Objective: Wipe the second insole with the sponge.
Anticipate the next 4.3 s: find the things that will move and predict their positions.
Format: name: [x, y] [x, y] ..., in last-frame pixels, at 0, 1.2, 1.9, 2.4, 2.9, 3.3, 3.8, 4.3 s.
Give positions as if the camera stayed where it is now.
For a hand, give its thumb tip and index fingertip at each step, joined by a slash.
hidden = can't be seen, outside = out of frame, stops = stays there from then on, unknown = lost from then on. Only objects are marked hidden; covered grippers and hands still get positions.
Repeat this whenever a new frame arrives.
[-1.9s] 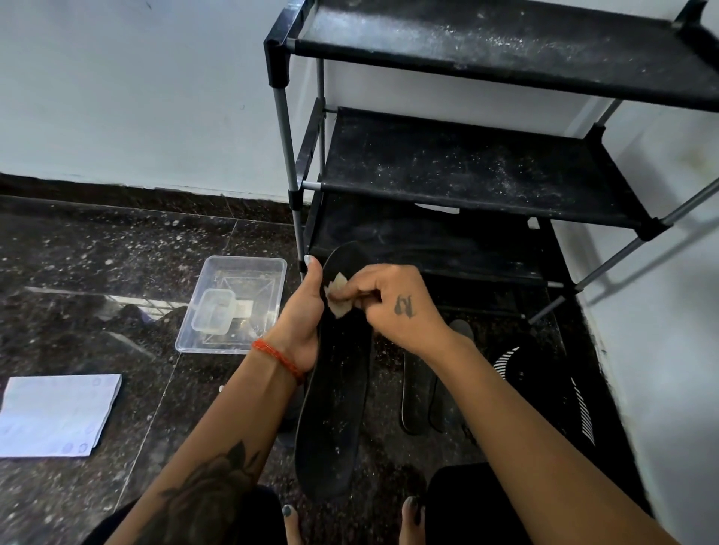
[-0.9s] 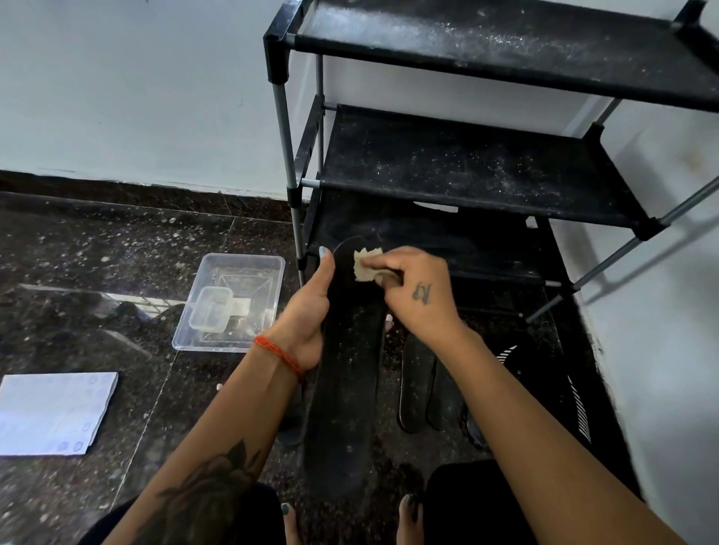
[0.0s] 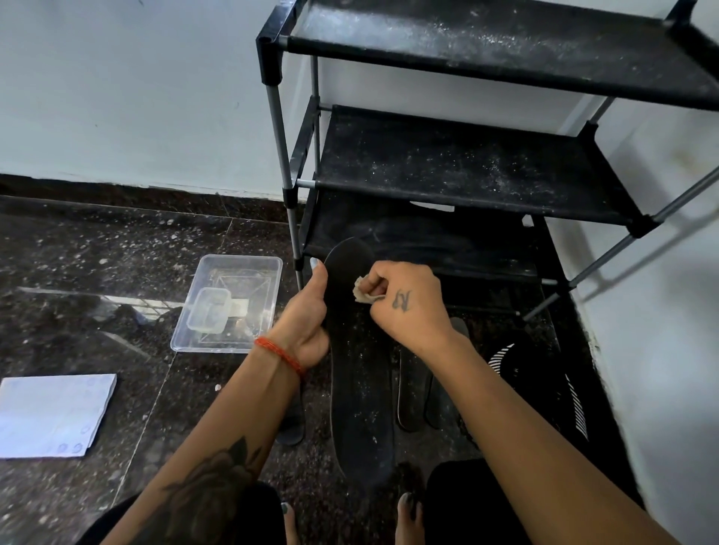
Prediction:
black insole: [359, 362] [349, 350] [345, 352] [349, 342] [347, 346] [346, 343] [344, 340] [353, 305]
small beige sponge: [364, 291] [351, 271] [329, 320] [375, 274] [384, 250] [362, 256] [371, 278] [384, 253]
left hand: [327, 262]/[365, 279] [312, 253]/[362, 265] [309, 254]/[357, 272] [327, 248]/[376, 266] [329, 252]/[380, 276] [328, 254]/[380, 272] [323, 247]/[376, 268] [331, 251]/[383, 274]
right hand: [378, 300]/[360, 291] [360, 281]/[350, 253] [342, 329]/[320, 310] [380, 276]/[378, 270] [396, 264]/[378, 247] [378, 266]/[359, 253] [373, 274]/[368, 259] [402, 263]/[382, 250]

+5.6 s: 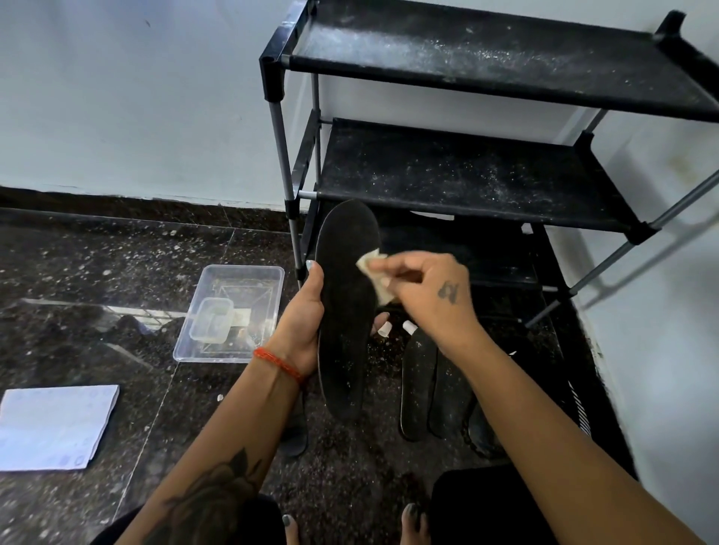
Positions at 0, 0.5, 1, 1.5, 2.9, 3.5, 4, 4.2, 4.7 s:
black insole: [346, 309] [348, 308] [349, 308] [348, 305] [345, 304] [343, 304] [341, 303] [342, 304] [351, 284]
small beige sponge: [374, 273] [341, 311] [363, 285] [369, 279] [358, 285] [389, 270] [377, 298] [364, 305] [355, 285]
left hand: [319, 259]/[375, 274] [324, 265]/[386, 297] [321, 262]/[377, 282] [320, 260]/[376, 273] [317, 259]/[371, 273] [311, 259]/[365, 273] [313, 258]/[366, 274] [316, 259]/[368, 272] [332, 270]/[378, 288]
right hand: [382, 279]/[371, 260] [343, 321]/[334, 302] [360, 304]/[358, 282] [372, 286]/[367, 269] [362, 300]/[353, 284] [392, 272]/[383, 254] [375, 298]/[361, 286] [367, 305]/[352, 292] [357, 298]/[348, 283]

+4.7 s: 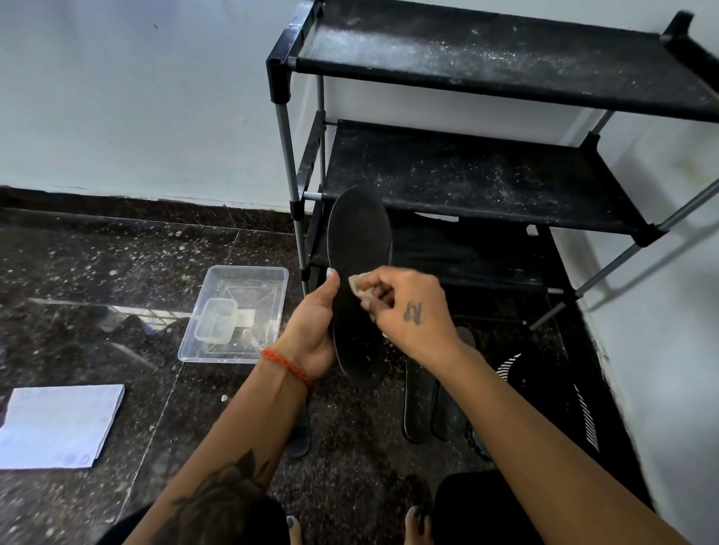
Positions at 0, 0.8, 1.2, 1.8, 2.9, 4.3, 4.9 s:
black insole: [356, 285] [357, 280] [352, 277] [347, 278] [344, 271] [346, 254] [349, 247]
small beige sponge: [359, 287] [336, 322] [361, 290] [377, 287] [370, 294] [327, 317] [332, 310]
left hand: [337, 272]/[383, 290] [336, 267]/[378, 295] [331, 266]/[378, 283] [323, 262]/[368, 273] [326, 259]/[379, 274] [322, 257]/[386, 278] [325, 256]/[389, 280]
right hand: [362, 300]/[353, 285] [338, 332]/[325, 310] [365, 305]/[350, 288] [380, 292]/[370, 276] [370, 293]/[365, 278] [334, 332]/[320, 313] [344, 326]/[330, 309]

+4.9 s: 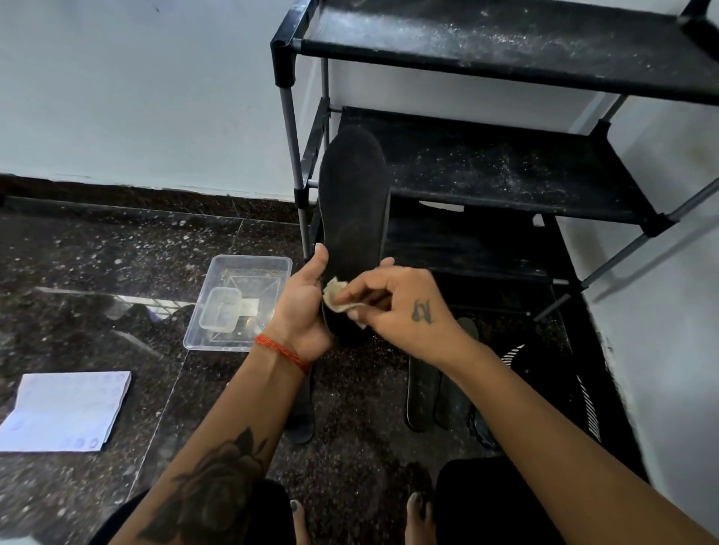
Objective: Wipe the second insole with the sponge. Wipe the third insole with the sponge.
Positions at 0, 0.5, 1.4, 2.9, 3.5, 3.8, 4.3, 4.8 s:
black insole: [354, 234] [341, 232] [340, 232] [355, 347] [342, 352] [353, 345] [352, 336] [352, 336]
dusty dark grey insole: [421, 392] [421, 392] [421, 392] [421, 392] [421, 392] [421, 392] [426, 353] [462, 354]
small beige sponge: [337, 297] [358, 299] [369, 288] [365, 337] [343, 362] [363, 354] [429, 370] [441, 363]
left hand: [330, 243]/[394, 267] [318, 241]/[378, 253] [317, 243]/[377, 256] [341, 352]/[340, 348] [327, 372]/[321, 368] [346, 358]/[343, 357] [413, 375]/[406, 367] [415, 379]/[419, 370]
right hand: [349, 313]/[334, 296] [379, 304]/[360, 295] [380, 298]/[363, 286] [362, 332]/[365, 332] [342, 365]/[343, 364] [365, 359]/[366, 356] [431, 373]/[431, 371] [440, 363]/[441, 362]

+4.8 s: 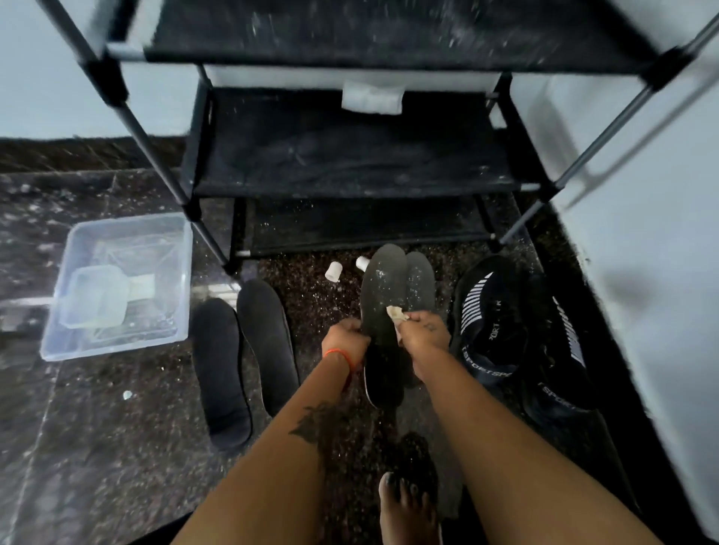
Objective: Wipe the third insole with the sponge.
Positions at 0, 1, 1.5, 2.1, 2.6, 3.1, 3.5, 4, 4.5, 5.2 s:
dusty dark grey insole: [383, 324] [464, 349] [468, 374] [439, 378] [424, 378] [421, 382] [421, 392] [404, 389] [408, 399] [390, 390]
small beige sponge: [395, 316] [473, 277] [399, 253] [369, 215] [428, 149] [453, 157] [398, 176] [382, 179] [422, 144] [431, 171]
left hand: [367, 341]/[371, 330] [344, 172]/[477, 233] [376, 188]/[478, 209] [363, 195]/[414, 197] [347, 172]/[454, 213] [356, 174]/[459, 217] [374, 184]/[458, 221] [371, 185]/[441, 219] [380, 185]/[459, 222] [370, 192]/[446, 225]
right hand: [394, 317]/[396, 314] [468, 288]/[462, 264] [408, 259]/[374, 233] [384, 222]/[344, 188] [447, 166]/[415, 134] [487, 162]/[464, 108] [431, 193]/[401, 189] [412, 200]/[383, 191] [443, 165]/[423, 154] [434, 189]/[421, 157]

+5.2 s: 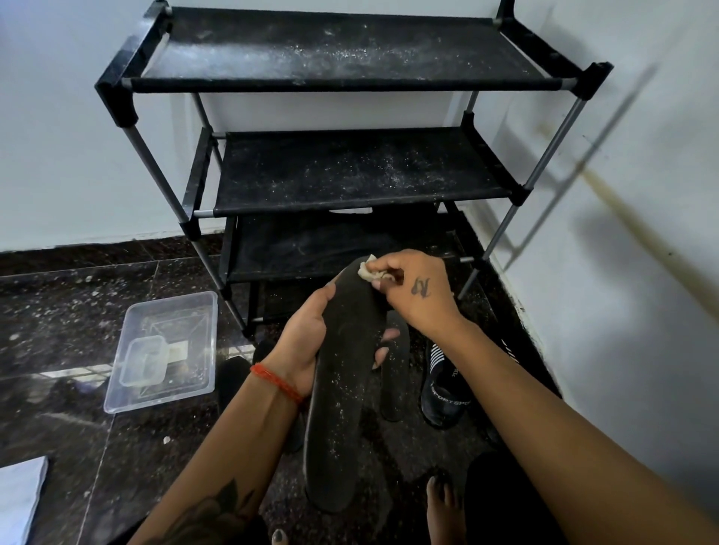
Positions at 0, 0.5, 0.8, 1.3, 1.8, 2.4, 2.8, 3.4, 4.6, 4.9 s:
dusty dark grey insole: [343, 380] [344, 379] [344, 375] [343, 377] [344, 375] [345, 367] [342, 358] stops
small beige sponge: [372, 271] [374, 267] [356, 301] [356, 273] [375, 264] [376, 271] [374, 271] [380, 308] [380, 263] [371, 293]
left hand: [337, 287]/[379, 301] [339, 284]/[383, 306] [333, 281]/[382, 304] [327, 275]/[380, 299] [323, 269]/[385, 295] [318, 266]/[374, 285] [309, 263]/[367, 287] [311, 265]/[366, 292] [308, 262]/[359, 290] [309, 264]/[359, 288]
right hand: [374, 281]/[366, 264] [376, 271]/[369, 259] [364, 306]/[348, 300] [361, 285]/[349, 264] [380, 274]/[367, 255] [387, 280]/[370, 265] [384, 277]/[370, 263] [400, 300]/[372, 298] [396, 267]/[379, 262] [378, 288]/[361, 283]

